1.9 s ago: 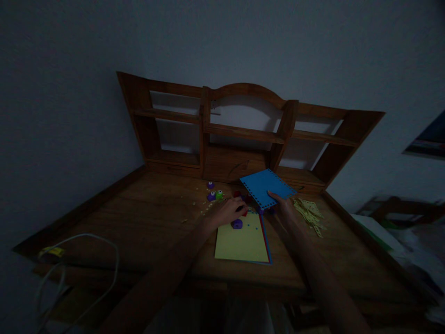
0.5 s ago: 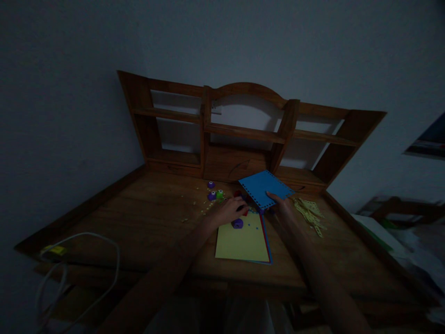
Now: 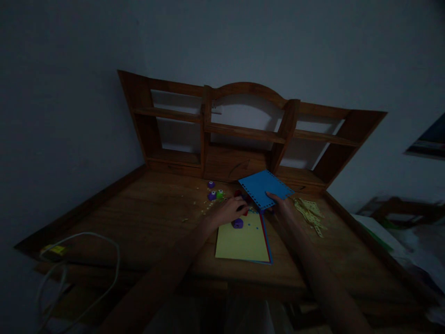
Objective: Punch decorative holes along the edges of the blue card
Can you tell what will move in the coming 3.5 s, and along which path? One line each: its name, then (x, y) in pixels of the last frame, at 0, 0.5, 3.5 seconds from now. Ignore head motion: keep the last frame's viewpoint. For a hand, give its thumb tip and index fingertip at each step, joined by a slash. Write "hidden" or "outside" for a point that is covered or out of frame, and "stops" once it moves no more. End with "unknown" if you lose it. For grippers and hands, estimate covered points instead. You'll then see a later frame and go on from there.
left hand: (247, 209)/(247, 212) (248, 210)/(248, 213) (246, 189)/(250, 192)

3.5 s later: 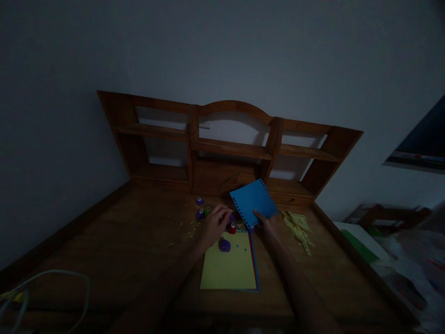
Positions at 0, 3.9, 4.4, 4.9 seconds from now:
purple craft punch: (200, 214) (219, 206) stops
left hand: (232, 212)/(236, 213) (223, 210)/(226, 202) (223, 210)/(224, 204) (221, 210)/(221, 206)

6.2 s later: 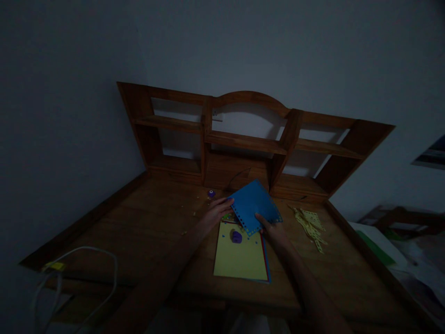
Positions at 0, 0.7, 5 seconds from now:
purple craft punch: (230, 200) (229, 201) (218, 198)
left hand: (234, 202)/(234, 200) (232, 201)/(232, 200) (213, 188)/(222, 197)
right hand: (258, 215)/(259, 216) (257, 216)/(258, 212) (260, 213)/(262, 206)

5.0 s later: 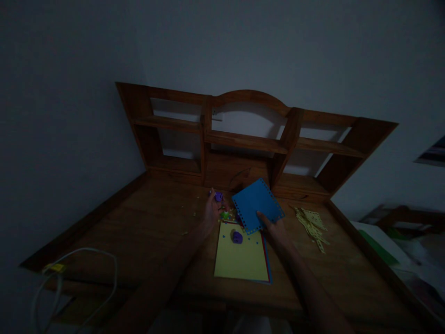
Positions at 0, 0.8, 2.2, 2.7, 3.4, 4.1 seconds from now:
purple craft punch: (218, 198) (221, 198) (223, 200) (220, 199) (233, 203) (230, 204)
left hand: (213, 187)/(222, 197) (218, 189)/(226, 198) (221, 194)/(225, 200) (221, 194)/(223, 199) (232, 200)/(233, 204) (229, 200)/(233, 203)

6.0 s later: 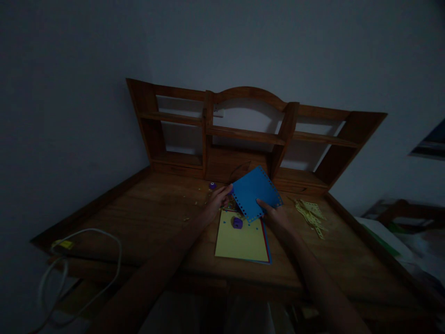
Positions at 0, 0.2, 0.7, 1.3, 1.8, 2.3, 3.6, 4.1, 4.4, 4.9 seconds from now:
purple craft punch: (230, 192) (230, 192) (230, 190) (230, 189) (230, 190) (228, 190) (228, 190) (227, 190) (223, 189) (218, 188)

